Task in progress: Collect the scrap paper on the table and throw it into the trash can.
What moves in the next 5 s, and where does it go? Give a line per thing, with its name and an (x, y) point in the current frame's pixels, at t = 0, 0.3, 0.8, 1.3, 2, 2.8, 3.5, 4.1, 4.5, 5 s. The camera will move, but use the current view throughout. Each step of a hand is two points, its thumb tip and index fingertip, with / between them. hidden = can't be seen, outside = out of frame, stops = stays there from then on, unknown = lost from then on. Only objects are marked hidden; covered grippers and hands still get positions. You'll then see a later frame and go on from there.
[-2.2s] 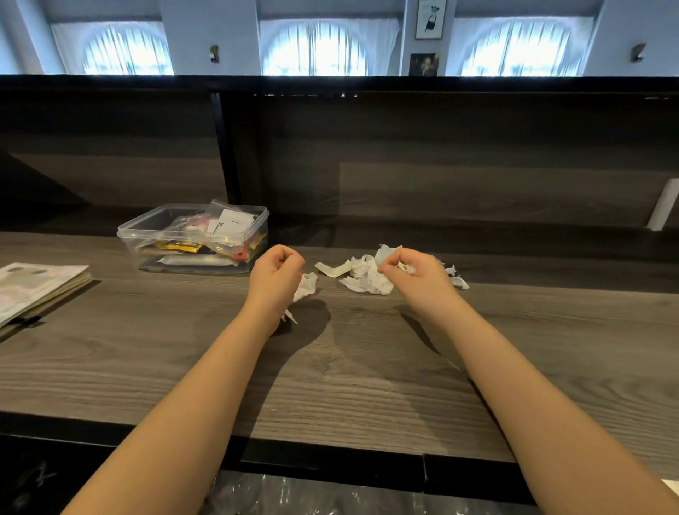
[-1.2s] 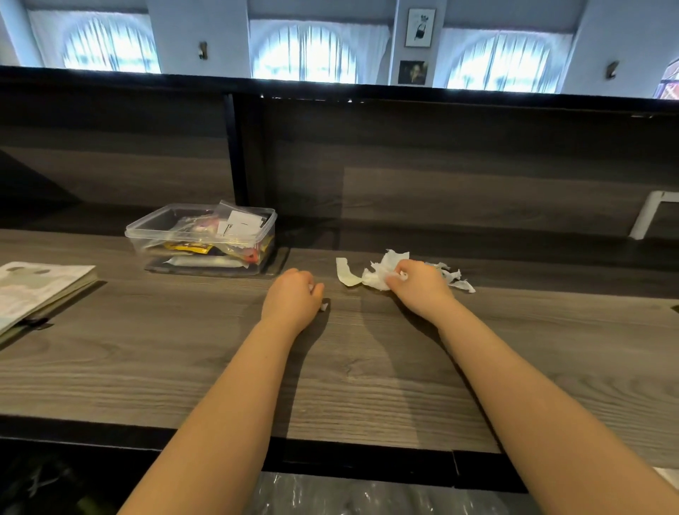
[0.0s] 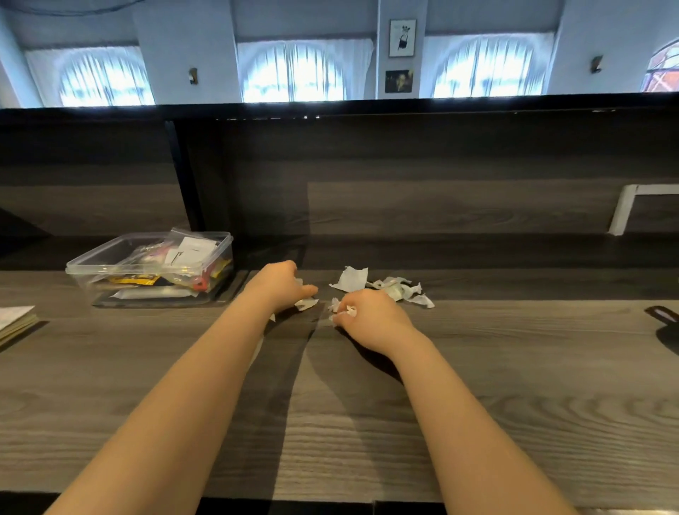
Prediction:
crumpled white and cream paper scraps: (304, 302) (311, 304) (297, 296) (267, 294) outside outside outside hidden hidden hidden
crumpled white paper wad: (344, 310) (364, 285) (357, 291) (323, 291) (82, 466) outside hidden hidden hidden hidden
left hand: (316, 285)/(294, 267) (313, 297)/(301, 289) (300, 281)/(296, 278) (274, 288)/(279, 290) outside outside outside outside outside outside
right hand: (334, 310)/(336, 314) (351, 276)/(351, 287) (341, 290)/(347, 290) (298, 293)/(305, 297) (21, 481)/(21, 507) outside outside outside outside outside

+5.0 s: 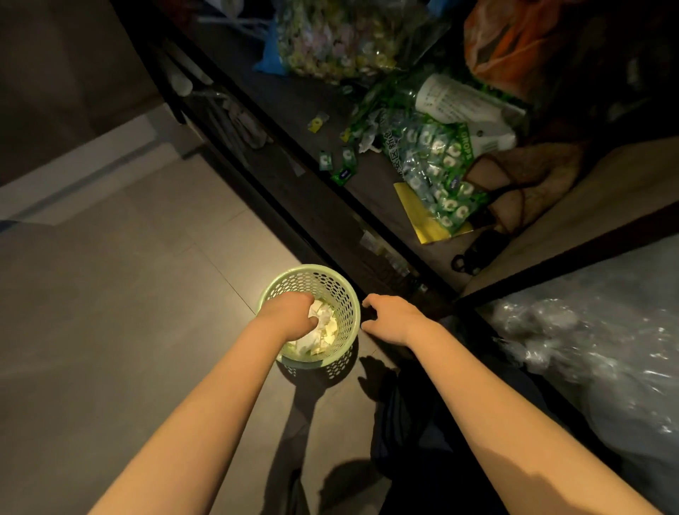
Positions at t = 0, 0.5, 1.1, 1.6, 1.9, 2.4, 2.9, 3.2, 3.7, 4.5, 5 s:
left hand: (316, 315)/(310, 299) (390, 335)/(378, 303) unknown
right hand: (359, 321)/(363, 303) (453, 371)/(445, 328) unknown

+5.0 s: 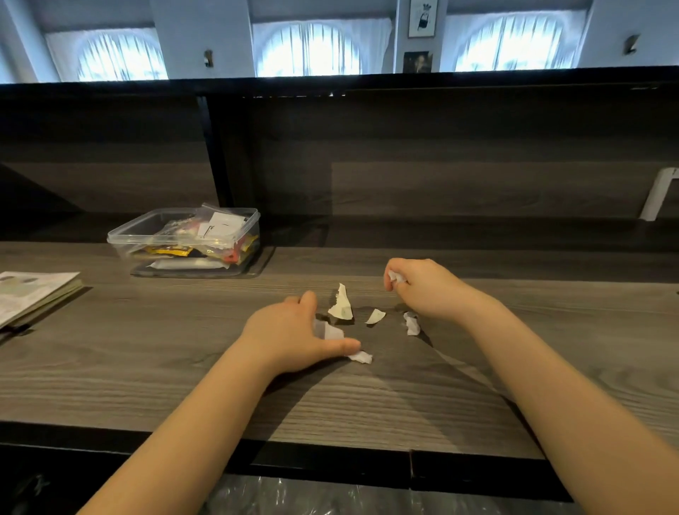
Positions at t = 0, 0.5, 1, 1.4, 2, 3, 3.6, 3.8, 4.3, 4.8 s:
white paper scraps with cream strip: (334, 333) (313, 301) (301, 287) (337, 299) (314, 278) outside outside outside hidden hidden
bunch of torn white paper scraps: (397, 278) (411, 291) (395, 285) (379, 305) (378, 274) outside outside outside outside hidden
left hand: (356, 340)/(314, 315) (314, 288)/(307, 305) (299, 281)/(307, 274) (347, 304)/(330, 300) (318, 276)/(313, 286) outside outside outside outside outside
right hand: (399, 279)/(386, 289) (389, 325)/(395, 298) (388, 299)/(394, 298) (361, 321)/(364, 306) (361, 282)/(368, 280) outside outside outside outside outside

